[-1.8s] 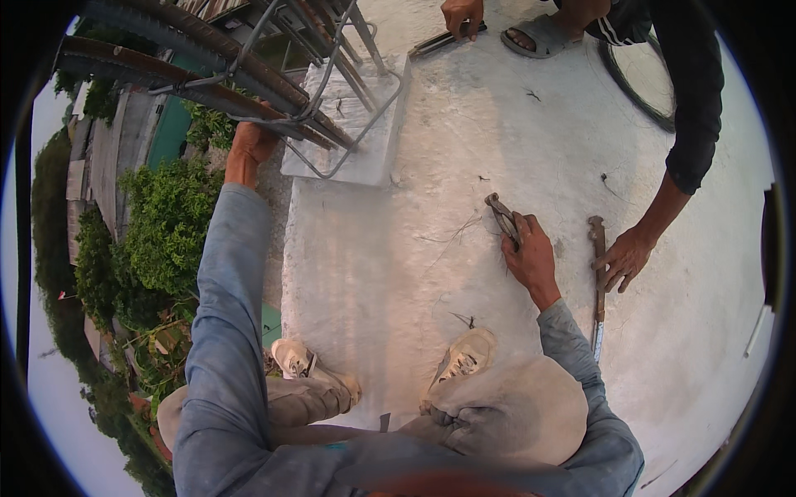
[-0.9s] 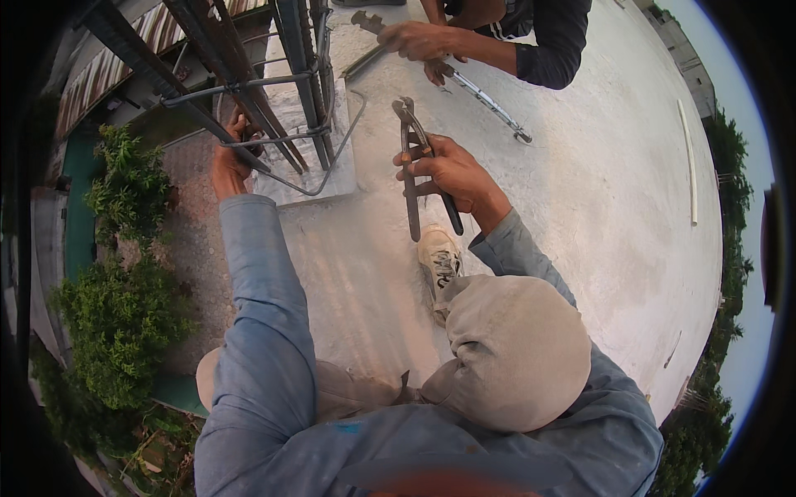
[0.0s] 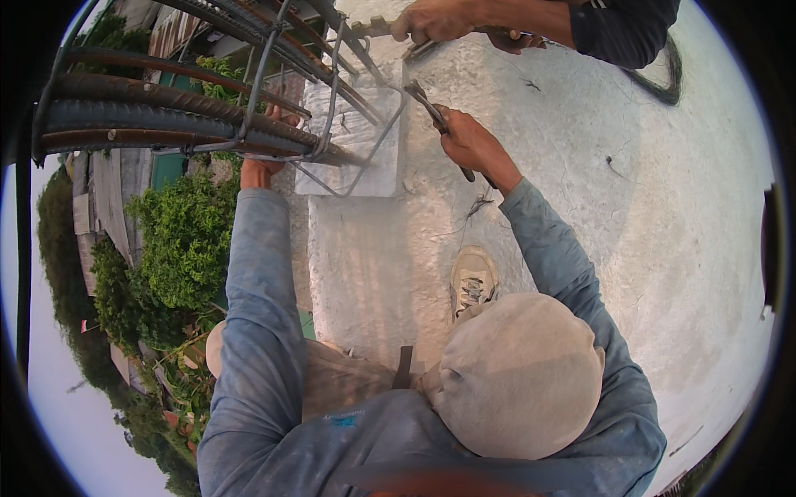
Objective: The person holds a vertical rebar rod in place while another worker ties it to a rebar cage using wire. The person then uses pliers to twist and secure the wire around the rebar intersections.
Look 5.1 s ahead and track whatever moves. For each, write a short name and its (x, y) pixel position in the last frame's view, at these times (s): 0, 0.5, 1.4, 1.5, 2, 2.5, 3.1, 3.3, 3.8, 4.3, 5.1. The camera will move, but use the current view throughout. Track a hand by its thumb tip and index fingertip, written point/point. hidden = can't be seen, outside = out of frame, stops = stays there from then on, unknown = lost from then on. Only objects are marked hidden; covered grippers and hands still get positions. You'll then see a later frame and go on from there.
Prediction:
black-handled tie-wire pincers with orange bands: (440, 123) (438, 110) (405, 46) (416, 50) (434, 90) (467, 118) (464, 165) (463, 163) (448, 104) (396, 60) (402, 51)
left hand: (272, 117)/(286, 104) (283, 114)/(283, 99) (276, 115)/(282, 102) (280, 113)/(285, 97) (277, 112)/(284, 101) (272, 108)/(285, 97) (268, 100)/(287, 88) stops
right hand: (450, 134)/(440, 120) (448, 124)/(442, 115) (426, 49)/(422, 47) (424, 49)/(420, 47) (438, 108)/(431, 92) (451, 128)/(453, 107) (455, 170)/(459, 167) (454, 169)/(459, 172) (448, 114)/(443, 101) (410, 79)/(403, 59) (424, 60)/(423, 58)

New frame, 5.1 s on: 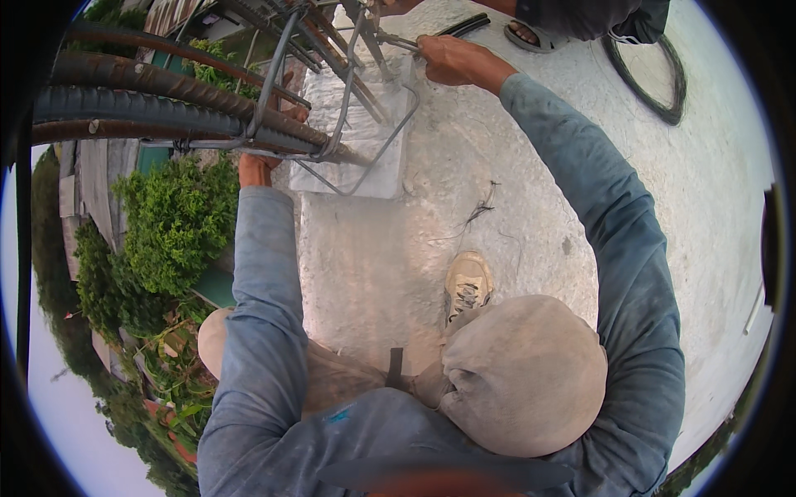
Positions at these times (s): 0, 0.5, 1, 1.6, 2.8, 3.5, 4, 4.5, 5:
black-handled tie-wire pincers with orange bands: (413, 47) (416, 41) (423, 33) (411, 27) (423, 44) (422, 39) (468, 100) (511, 173) (488, 210)
left hand: (264, 89)/(288, 76) (263, 91)/(288, 78) (267, 87)/(289, 77) (264, 88)/(290, 84) (274, 96)/(288, 94) (280, 94)/(292, 91) (282, 93)/(296, 88) (278, 93)/(293, 87) (279, 95)/(292, 95)
right hand: (436, 59)/(434, 57) (437, 44)/(435, 38) (436, 30)/(443, 27) (428, 19)/(430, 16) (386, 76)/(383, 72) (421, 56)/(420, 55) (503, 79)/(497, 76) (538, 189)/(530, 180) (499, 233)/(504, 226)

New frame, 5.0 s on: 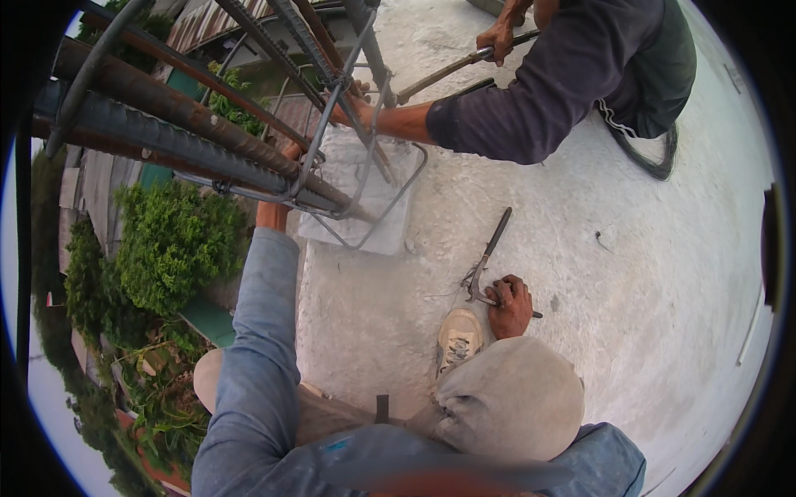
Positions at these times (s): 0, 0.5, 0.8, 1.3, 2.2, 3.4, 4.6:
black-handled tie-wire pincers with orange bands: (483, 270) (482, 272) (489, 242) (489, 242) (489, 242) (489, 242) (483, 277)
bent steel rebar stirrup: (394, 200) (395, 199) (395, 200) (394, 203) (393, 205) (373, 227) (364, 222)
left hand: (296, 141)/(308, 143) (298, 146)/(311, 144) (296, 145)/(310, 141) (296, 145)/(309, 142) (295, 146)/(309, 142) (289, 143)/(297, 142) (280, 160)/(286, 160)
right hand: (491, 291)/(496, 285) (490, 294)/(497, 282) (484, 264)/(489, 238) (416, 168)/(403, 168) (415, 170)/(405, 173) (409, 196)/(397, 204) (499, 320)/(482, 266)

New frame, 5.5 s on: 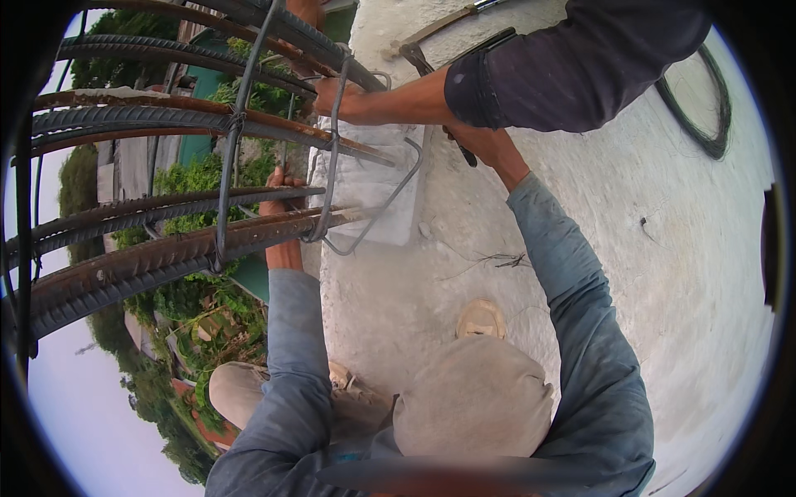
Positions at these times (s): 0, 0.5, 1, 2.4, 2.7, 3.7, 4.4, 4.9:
black-handled tie-wire pincers with orange bands: (430, 77) (426, 103) (406, 86) (462, 56) (419, 87) (424, 104) (423, 164) (450, 144)
bent steel rebar stirrup: (386, 203) (390, 211) (384, 213) (381, 220) (375, 225) (376, 216) stops
left hand: (273, 168)/(283, 164) (279, 206)/(288, 200) (277, 208)/(283, 209) (269, 210)/(276, 213) (265, 213)/(272, 208) (275, 212)/(277, 206) (270, 207)/(279, 207) (269, 206)/(278, 205)
right hand: (442, 116)/(444, 110) (420, 114)/(416, 102) (425, 96)/(423, 83) (440, 81)/(443, 77) (434, 107)/(433, 100) (415, 117)/(420, 87) (437, 181)/(437, 191) (442, 163)/(436, 173)

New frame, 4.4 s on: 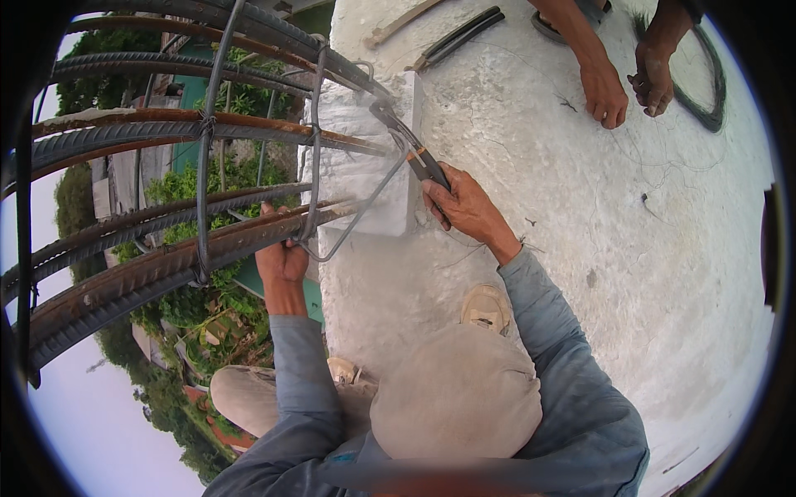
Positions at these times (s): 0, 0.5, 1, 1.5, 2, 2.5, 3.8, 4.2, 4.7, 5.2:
black-handled tie-wire pincers with orange bands: (414, 152) (438, 128) (458, 114) (434, 110) (432, 107) (428, 104) (549, 159) stops
bent steel rebar stirrup: (368, 203) (364, 207) (371, 198) (383, 193) (387, 191) (388, 188) (372, 205) (373, 203) (386, 196) (381, 202)
left hand: (261, 208)/(271, 207) (260, 207)/(270, 205) (263, 206)/(273, 207) (272, 201)/(281, 204) (275, 199)/(286, 202) (282, 201)/(287, 196) (240, 199)/(249, 192) (264, 98)/(277, 75) (289, 83)/(293, 75) (302, 85)/(307, 76)
right hand: (430, 168)/(430, 177) (432, 149)/(428, 160) (447, 152)/(453, 159) (448, 153)/(456, 135) (451, 144)/(445, 110) (458, 135)/(442, 111) (399, 173)/(377, 204) (378, 194)/(366, 219) (370, 62)/(371, 66) (361, 67)/(365, 71)

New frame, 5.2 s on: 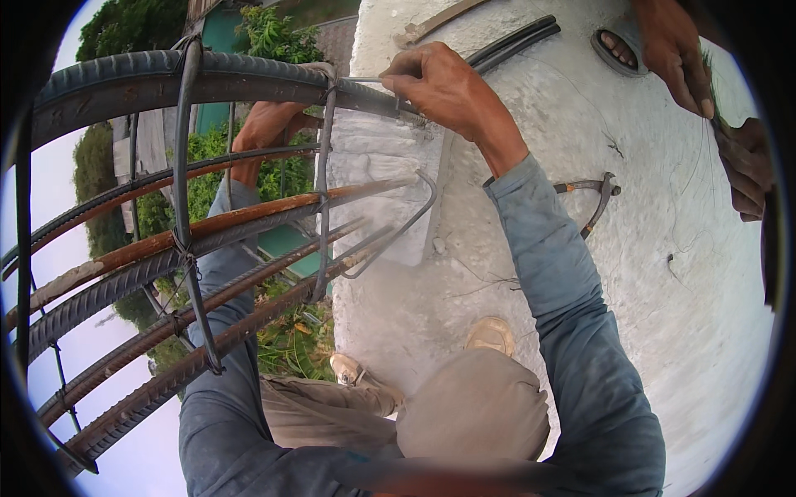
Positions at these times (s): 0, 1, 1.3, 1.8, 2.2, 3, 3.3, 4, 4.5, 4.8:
bent steel rebar stirrup: (399, 232) (405, 227) (407, 226) (403, 219) (411, 216) (392, 215) (392, 222) (396, 220) (394, 214) (394, 211)
left hand: (319, 91)/(326, 77) (326, 75)/(330, 76) (327, 72)/(332, 74) (333, 69)/(341, 66) (341, 67)/(347, 51) (325, 69)/(330, 59) (323, 74)/(332, 68) (307, 90)/(311, 92) (296, 86)/(313, 91) (291, 92)/(296, 106)
right hand: (387, 83)/(392, 83) outside outside (415, 198)/(401, 209) (422, 203)/(405, 226) (410, 220)/(390, 233) (412, 215)/(395, 228) (412, 220)/(392, 234) (412, 213)/(392, 226) (410, 208)/(393, 218)

